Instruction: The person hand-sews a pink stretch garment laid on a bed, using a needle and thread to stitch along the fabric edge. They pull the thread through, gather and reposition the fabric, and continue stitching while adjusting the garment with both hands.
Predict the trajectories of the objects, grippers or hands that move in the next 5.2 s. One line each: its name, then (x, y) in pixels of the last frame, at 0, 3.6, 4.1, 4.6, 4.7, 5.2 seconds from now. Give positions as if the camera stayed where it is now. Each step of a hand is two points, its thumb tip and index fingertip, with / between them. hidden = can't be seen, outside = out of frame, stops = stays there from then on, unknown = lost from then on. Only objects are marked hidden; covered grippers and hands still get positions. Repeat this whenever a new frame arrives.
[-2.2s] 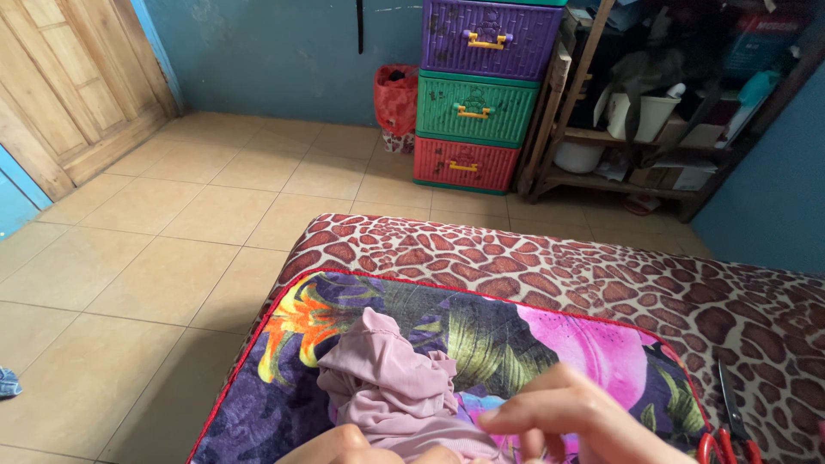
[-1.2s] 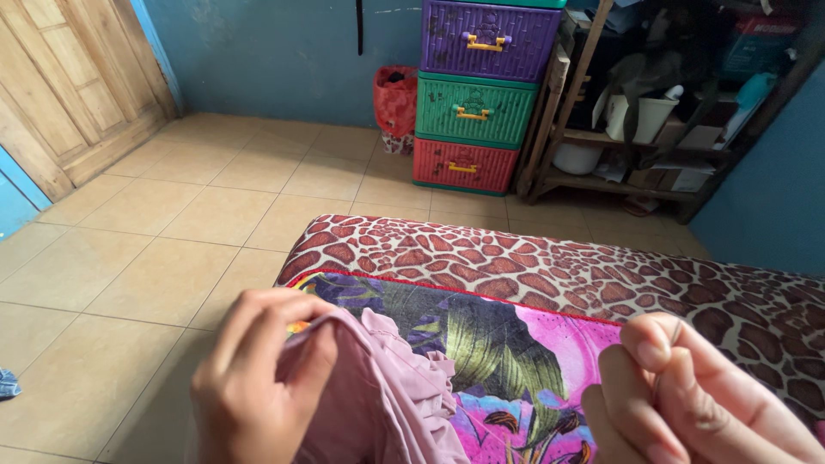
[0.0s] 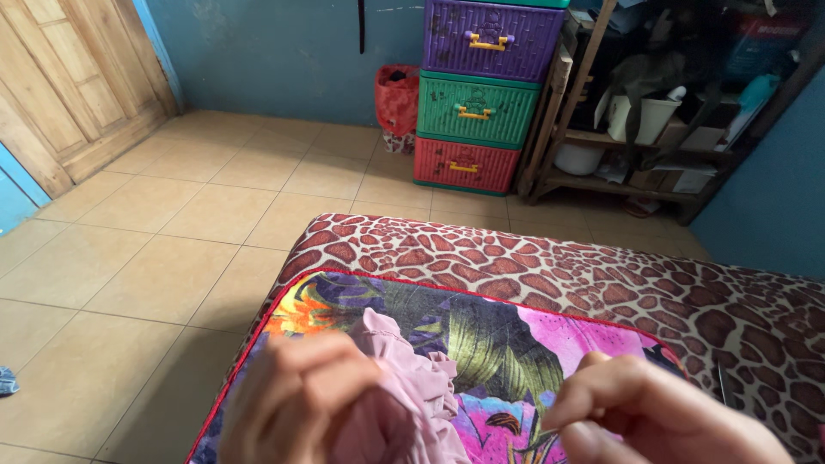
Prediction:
pink stretch garment: (402, 402) (384, 382) (385, 380) (386, 377) (386, 369) (384, 366)
left hand: (379, 382)/(368, 365) outside/(459, 459) outside (430, 444)/(420, 446) (428, 429)/(429, 431) (434, 428)/(444, 428)

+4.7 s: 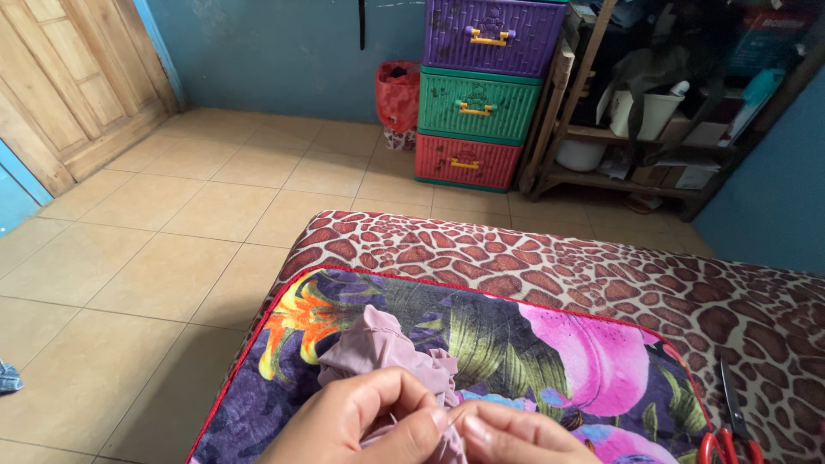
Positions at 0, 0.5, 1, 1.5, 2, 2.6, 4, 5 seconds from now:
pink stretch garment: (389, 361) (388, 357) (386, 399) (381, 389) (412, 413) (466, 421) (497, 397) (469, 412)
left hand: (432, 420)/(433, 422) (439, 418)/(448, 419) (357, 331)/(372, 340) (343, 326)/(355, 329) (451, 442)/(461, 397) (445, 434)/(443, 413) (386, 413)/(393, 373) (393, 435)/(388, 418)
right hand: (476, 423)/(442, 429) (524, 402)/(529, 392) (576, 394)/(584, 403) (634, 408)/(634, 408) (521, 424)/(523, 404) (577, 390)/(570, 381) (650, 340)/(612, 316) (610, 343)/(586, 342)

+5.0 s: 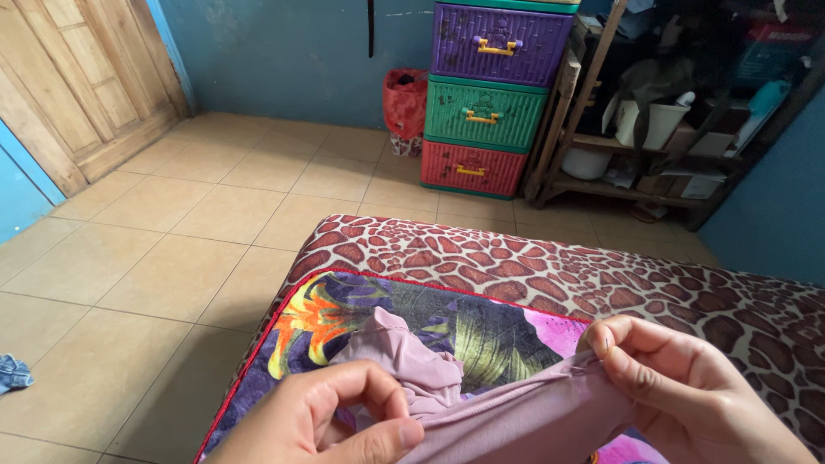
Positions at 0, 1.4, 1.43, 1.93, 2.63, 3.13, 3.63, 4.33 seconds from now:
pink stretch garment: (477, 415) (513, 408) (514, 408) (522, 418) (544, 436) (397, 363) (393, 363) (404, 374)
left hand: (404, 435)/(399, 419) (431, 382)/(471, 366) (427, 385)/(471, 365) (415, 408)/(492, 400) (512, 414)/(440, 436) (519, 447)/(525, 456) outside/(524, 445) (476, 462)/(483, 435)
right hand: (616, 350)/(592, 349) (623, 337)/(586, 313) (624, 338)/(587, 312) (626, 346)/(588, 318) (615, 383)/(586, 363) (612, 386)/(597, 389) (595, 406)/(586, 410) (618, 415)/(613, 418)

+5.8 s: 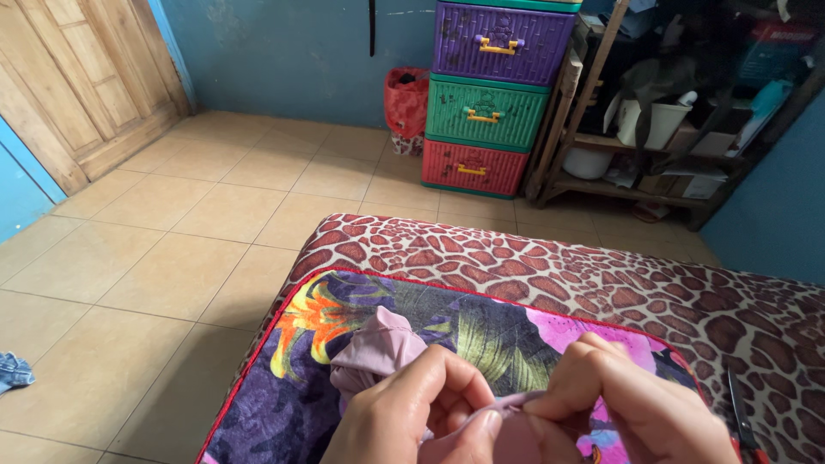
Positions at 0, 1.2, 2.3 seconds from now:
pink stretch garment: (387, 361) (381, 349) (387, 392)
left hand: (487, 423)/(474, 409) (511, 406)/(512, 393) (319, 305)/(323, 304)
right hand: (533, 434)/(551, 422) (543, 419)/(550, 376) (743, 295)/(721, 313)

